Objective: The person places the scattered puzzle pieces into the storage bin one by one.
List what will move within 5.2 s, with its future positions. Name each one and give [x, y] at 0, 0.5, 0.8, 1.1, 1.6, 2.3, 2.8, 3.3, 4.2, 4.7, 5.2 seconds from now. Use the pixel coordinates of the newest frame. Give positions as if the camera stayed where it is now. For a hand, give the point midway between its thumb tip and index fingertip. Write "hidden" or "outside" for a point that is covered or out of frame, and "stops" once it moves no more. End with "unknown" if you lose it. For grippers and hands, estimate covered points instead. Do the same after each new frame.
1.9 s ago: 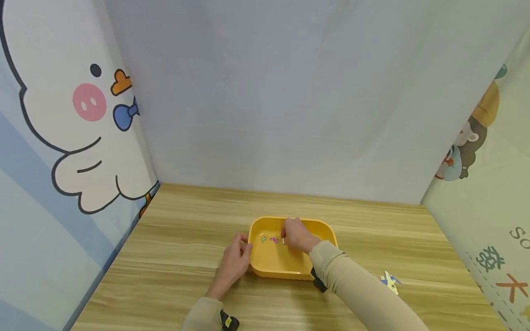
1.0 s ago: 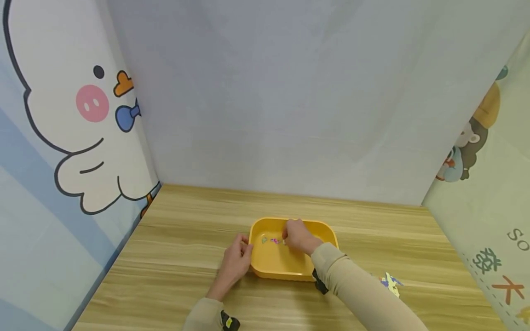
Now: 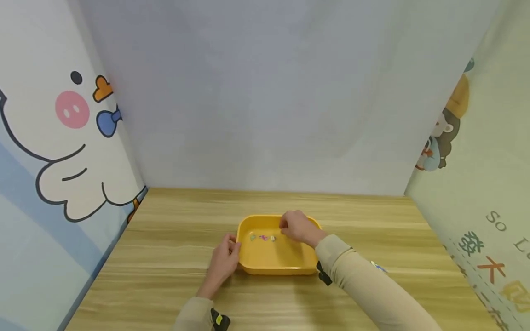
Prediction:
red and blue puzzle piece: hidden hidden hidden [343, 267] [343, 267] [343, 267] [343, 267] [341, 266] [339, 263] [339, 261] [337, 258]
right hand: [277, 226] [282, 226] [291, 226] [298, 226] [311, 228] [326, 237] [333, 255] [332, 259] [333, 257] stops

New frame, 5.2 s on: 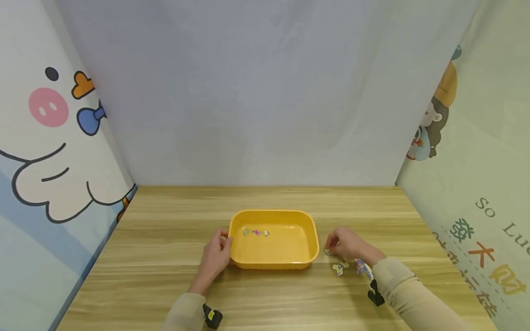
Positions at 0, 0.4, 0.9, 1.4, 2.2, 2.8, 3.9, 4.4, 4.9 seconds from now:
red and blue puzzle piece: [328, 251] [328, 248] [330, 238] [329, 228] [290, 222] [280, 226] [275, 232] stops
right hand: [323, 246] [323, 242] [324, 232] [319, 221] [284, 216] [273, 222] [269, 225] stops

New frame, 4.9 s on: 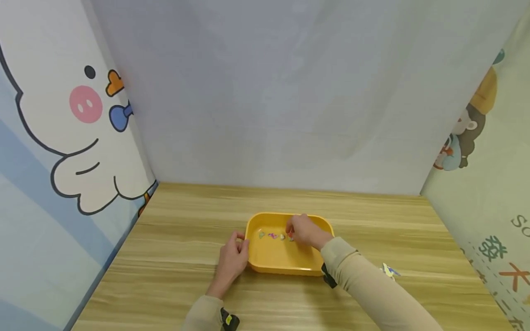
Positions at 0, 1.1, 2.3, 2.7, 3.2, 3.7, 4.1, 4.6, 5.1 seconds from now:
right hand: [284, 229] [291, 231] [290, 230] [294, 226] [309, 222] [328, 225] [338, 238] [356, 260] [358, 266]

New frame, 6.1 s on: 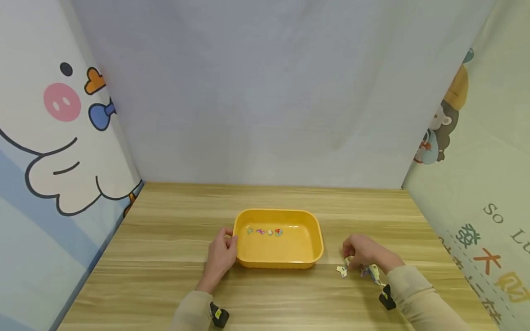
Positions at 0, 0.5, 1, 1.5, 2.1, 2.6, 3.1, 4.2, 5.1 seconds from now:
long cream puzzle piece: [348, 261] [347, 256] [344, 239] [336, 224] [314, 216] [303, 222] [295, 226] [291, 230] [289, 232]
right hand: [340, 257] [341, 249] [334, 235] [326, 221] [306, 214] [296, 218] [290, 219] [287, 224] [286, 226]

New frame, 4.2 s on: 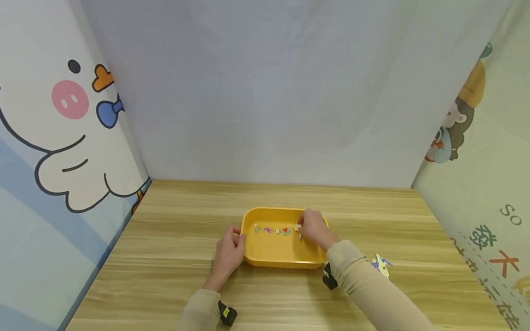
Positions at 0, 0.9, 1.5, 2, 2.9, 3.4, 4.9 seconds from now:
right hand: [294, 223] [293, 225] [293, 227] [296, 227] [309, 209] [328, 215] [343, 264]

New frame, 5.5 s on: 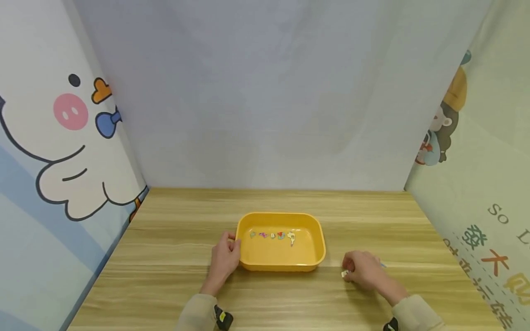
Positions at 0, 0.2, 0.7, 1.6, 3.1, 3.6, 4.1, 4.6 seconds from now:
short cream puzzle piece: [345, 274] [345, 274] [346, 275] [336, 250] [312, 230] [306, 231] [303, 233] [299, 236]
right hand: [336, 267] [336, 268] [338, 264] [327, 242] [305, 223] [299, 224] [297, 225] [296, 229]

